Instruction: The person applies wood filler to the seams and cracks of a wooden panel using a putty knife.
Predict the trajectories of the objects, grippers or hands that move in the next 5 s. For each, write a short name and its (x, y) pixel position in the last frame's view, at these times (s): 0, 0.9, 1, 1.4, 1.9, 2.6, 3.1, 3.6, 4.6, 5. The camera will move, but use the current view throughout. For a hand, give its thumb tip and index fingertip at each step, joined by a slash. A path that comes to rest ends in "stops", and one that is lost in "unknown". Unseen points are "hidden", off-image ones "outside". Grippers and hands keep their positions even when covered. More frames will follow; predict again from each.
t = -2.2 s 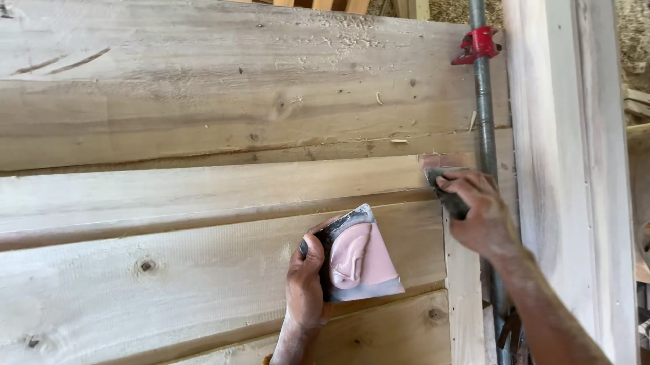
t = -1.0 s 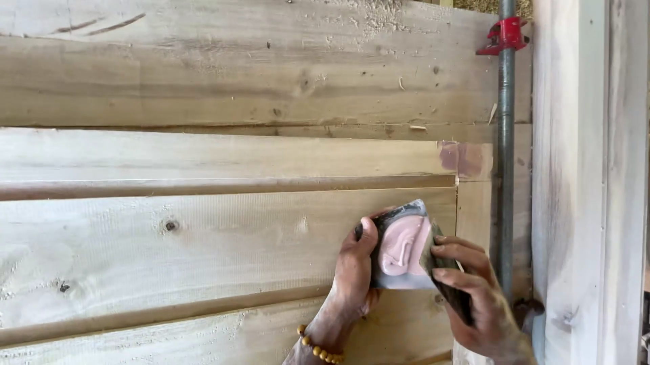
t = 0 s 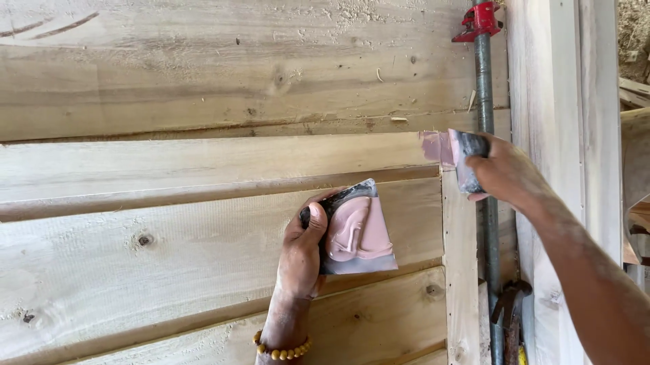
metal scraper with a mound of pink filler: (354, 230) (357, 229) (353, 228) (354, 226) (385, 233) (381, 235) (382, 234) (405, 242) (371, 222) (371, 220)
dark flat putty knife: (470, 160) (436, 143) (444, 142) (456, 137) (471, 186) (481, 181) (444, 179) (453, 277) (473, 183) (476, 181)
left hand: (316, 201)/(341, 191) (323, 201)/(347, 191) (322, 201)/(345, 190) (318, 199)/(344, 189) (344, 204)/(372, 210) (341, 204)/(370, 203) (343, 203)/(371, 203) (369, 211)/(396, 211) (327, 193)/(360, 185) (327, 191)/(360, 187)
right hand: (465, 159)/(463, 144) (436, 154)/(437, 136) (442, 150)/(443, 140) (450, 155)/(453, 137) (477, 210)/(461, 180) (479, 197)/(474, 167) (469, 202)/(437, 164) (448, 287)/(450, 268) (473, 216)/(446, 184) (472, 215)/(450, 181)

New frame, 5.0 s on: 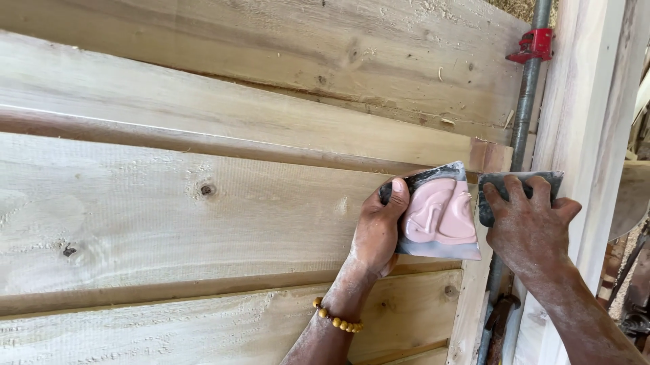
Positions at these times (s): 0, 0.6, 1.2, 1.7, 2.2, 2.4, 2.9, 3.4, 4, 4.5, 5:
metal scraper with a mound of pink filler: (436, 213) (432, 210) (464, 247) (429, 213) (426, 208) (425, 208) (428, 206) (433, 207) (450, 226) (433, 218) (435, 225)
dark flat putty knife: (518, 195) (512, 173) (505, 273) (522, 183) (478, 174) (480, 175) (487, 188) (556, 171) (519, 259) (513, 177) (515, 206)
left hand: (399, 177)/(424, 179) (397, 174)/(424, 173) (438, 210)/(458, 212) (396, 175)/(417, 174) (392, 172)/(418, 169) (390, 171)/(417, 168) (389, 172)/(416, 167) (398, 174)/(427, 173) (420, 194)/(437, 195) (403, 186)/(421, 184) (409, 191)/(424, 190)
right hand: (506, 226)/(491, 190) (523, 203)/(496, 181) (501, 281)/(510, 264) (525, 192)/(513, 182) (495, 179)/(477, 170) (503, 182)/(478, 171) (505, 194)/(475, 181) (572, 199)/(561, 190) (526, 267)/(532, 255) (532, 207)/(505, 174) (538, 229)/(501, 200)

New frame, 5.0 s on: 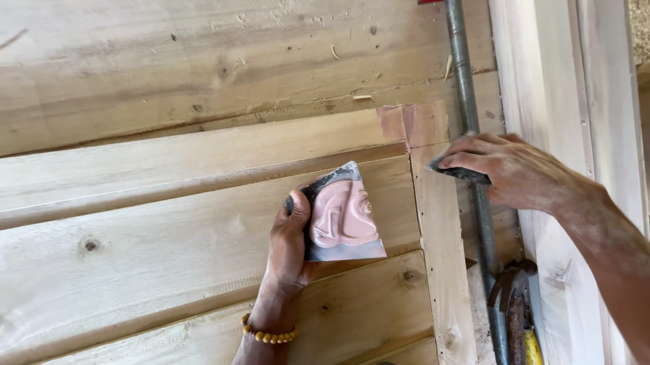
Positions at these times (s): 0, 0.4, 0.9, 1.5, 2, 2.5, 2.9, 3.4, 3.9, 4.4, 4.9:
metal scraper with a mound of pink filler: (341, 215) (389, 253) (399, 299) (254, 240) (246, 226) (253, 227) (295, 255) (245, 201) (242, 208) (243, 200) (310, 229)
dark flat putty knife: (460, 164) (446, 292) (452, 302) (415, 176) (378, 200) (347, 226) (338, 262) (445, 189) (426, 190) (401, 205) (434, 251)
left hand: (293, 189)/(325, 181) (347, 219)/(380, 211) (383, 247)/(402, 254) (209, 242)/(231, 217) (188, 236)/(227, 207) (199, 207)/(236, 206) (280, 205)/(298, 218) (194, 180)/(232, 177) (194, 181)/(235, 187) (193, 172)/(234, 177) (265, 200)/(300, 207)
right hand: (494, 184)/(442, 162) (444, 301)/(442, 283) (467, 343)/(439, 318) (418, 197)/(422, 167) (399, 224)/(384, 184) (369, 251)/(333, 214) (371, 316)/(313, 288) (441, 197)/(444, 176) (422, 212)/(426, 186) (406, 225)/(415, 194) (438, 271)/(429, 228)

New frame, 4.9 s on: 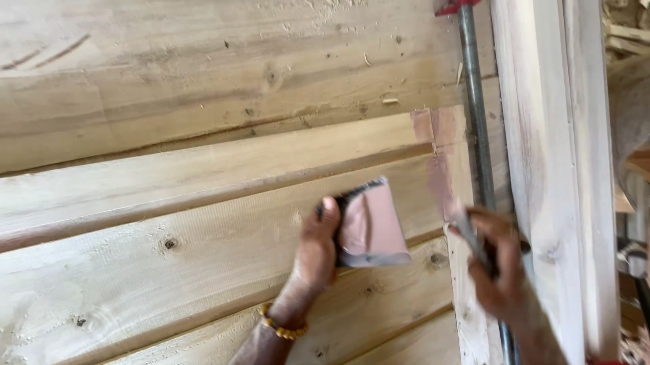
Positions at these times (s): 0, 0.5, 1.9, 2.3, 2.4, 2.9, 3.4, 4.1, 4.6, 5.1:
metal scraper with a mound of pink filler: (368, 224) (417, 240) (343, 210) (347, 208) (348, 207) (348, 203) (363, 204) (416, 256) (382, 256) (387, 279)
dark flat putty knife: (474, 239) (487, 246) (464, 173) (458, 171) (457, 170) (459, 189) (467, 228) (473, 241) (465, 219) (482, 230)
left hand: (329, 200)/(354, 206) (390, 202)/(410, 207) (302, 188)/(322, 185) (306, 183)/(326, 179) (306, 183)/(326, 178) (306, 179)/(329, 174) (324, 180)/(349, 180) (382, 220)/(406, 217) (346, 223)/(372, 218) (354, 247)/(377, 245)
right hand: (475, 256)/(472, 220) (490, 276)/(479, 251) (482, 203)/(448, 169) (475, 202)/(443, 167) (474, 200)/(443, 165) (479, 215)/(442, 185) (493, 254)/(450, 220) (471, 261)/(465, 238) (481, 238)/(444, 219) (496, 250)/(482, 221)

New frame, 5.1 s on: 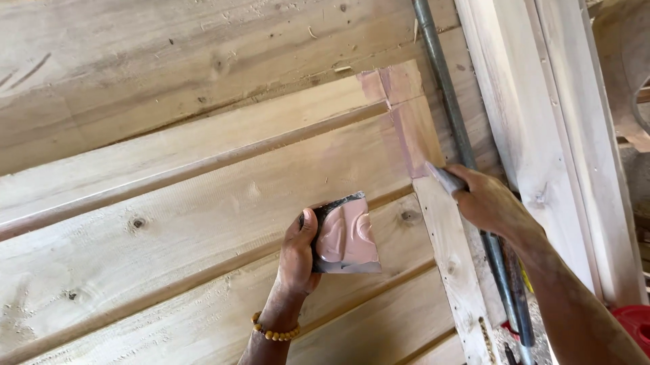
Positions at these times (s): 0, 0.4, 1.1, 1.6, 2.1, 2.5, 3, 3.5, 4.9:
metal scraper with a mound of pink filler: (343, 235) (331, 253) (349, 252) (400, 236) (344, 195) (332, 209) (378, 241) (359, 257) (401, 290)
dark flat putty knife: (447, 179) (422, 183) (421, 200) (460, 249) (425, 189) (441, 181) (449, 257) (454, 211) (473, 295)
left hand: (305, 208)/(333, 206) (292, 225)/(322, 220) (311, 229)/(338, 225) (385, 197)/(399, 206) (311, 163)/(334, 162) (299, 183)/(325, 181) (336, 221)/(364, 216) (321, 230)/(351, 223) (376, 250)/(400, 255)
right hand: (461, 196)/(448, 171) (428, 195)/(432, 170) (437, 219)/(417, 192) (463, 279)/(444, 247) (440, 219)/(420, 189) (454, 201)/(436, 179) (455, 265)/(434, 242) (456, 244)/(434, 210) (479, 325)/(458, 290)

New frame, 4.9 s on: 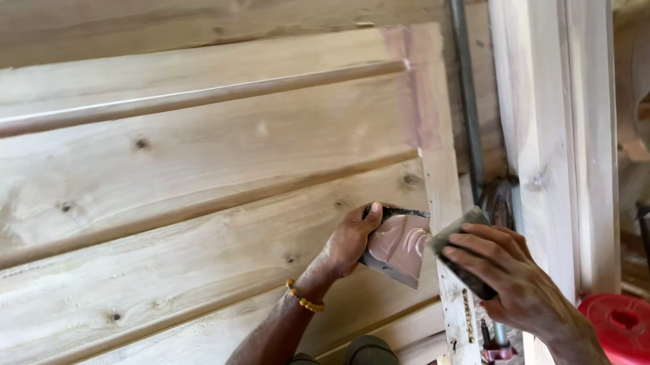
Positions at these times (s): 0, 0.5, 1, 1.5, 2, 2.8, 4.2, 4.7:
metal scraper with a mound of pink filler: (396, 243) (346, 213) (335, 217) (330, 216) (336, 219) (338, 216) (336, 217) (343, 216)
dark flat putty knife: (466, 252) (460, 202) (428, 199) (433, 181) (438, 181) (418, 190) (457, 200) (455, 203)
left hand: (377, 202)/(398, 212) (314, 191)/(335, 188) (315, 213)/(328, 198) (313, 214)/(332, 202) stops
right hand: (467, 282)/(453, 245) (466, 217)/(452, 198) (440, 217)/(429, 185) (441, 200)/(432, 172) (444, 194)/(436, 168) (432, 221)/(410, 187) (450, 211)/(447, 184) (448, 222)/(448, 199)

